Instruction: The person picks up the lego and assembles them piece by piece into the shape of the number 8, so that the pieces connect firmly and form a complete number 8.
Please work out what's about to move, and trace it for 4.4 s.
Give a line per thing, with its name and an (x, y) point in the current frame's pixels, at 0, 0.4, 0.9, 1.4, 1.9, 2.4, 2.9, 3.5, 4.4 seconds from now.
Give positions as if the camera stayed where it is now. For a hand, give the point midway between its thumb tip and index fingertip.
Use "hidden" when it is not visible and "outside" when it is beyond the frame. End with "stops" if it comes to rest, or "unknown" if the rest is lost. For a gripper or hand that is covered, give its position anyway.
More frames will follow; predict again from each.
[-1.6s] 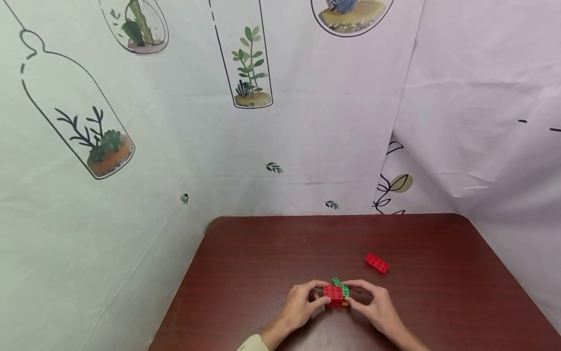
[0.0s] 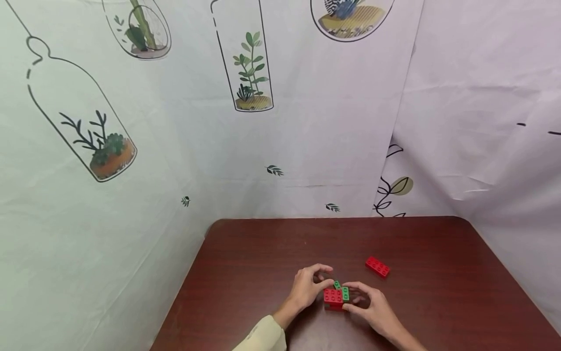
left hand: (331, 280) (334, 283) (336, 288) (336, 290) (337, 291) (336, 291) (333, 287) (329, 282) (328, 291)

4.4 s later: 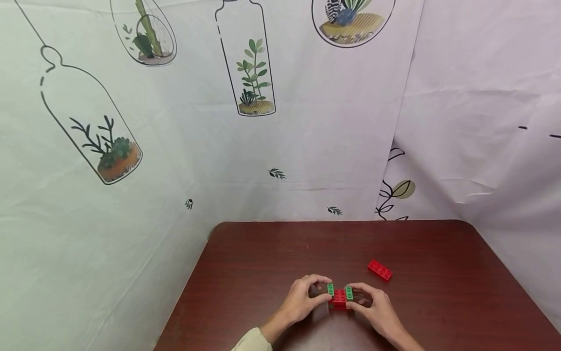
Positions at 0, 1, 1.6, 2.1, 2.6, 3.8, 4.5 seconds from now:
right hand: (343, 299) (344, 297) (345, 296) (345, 295) (345, 294) (384, 270) (389, 270)

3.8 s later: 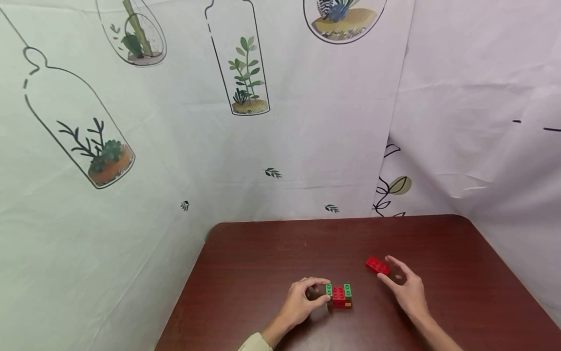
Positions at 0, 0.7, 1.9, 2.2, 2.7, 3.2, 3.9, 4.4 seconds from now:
long red lego brick: (378, 266) (378, 266) (377, 267) (378, 266) (371, 264) (356, 266) (338, 281) (337, 287)
right hand: (382, 268) (387, 267) (384, 272) (384, 270) (378, 266) (364, 270) (346, 283) (345, 287)

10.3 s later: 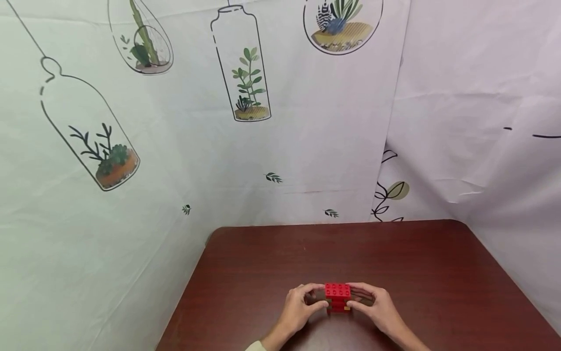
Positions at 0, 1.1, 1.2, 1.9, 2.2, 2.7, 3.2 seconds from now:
red, green and yellow lego assembly: (338, 304) (337, 305) (337, 304) (335, 300) (333, 298) (334, 295) (333, 293)
small green lego brick: hidden (328, 297) (328, 296) (324, 287) (324, 284) (324, 280) (323, 278)
long red lego brick: (337, 291) (336, 287) (336, 286) (333, 277) (332, 275) (332, 273) (331, 270)
left hand: (325, 300) (324, 300) (324, 299) (322, 292) (321, 290) stops

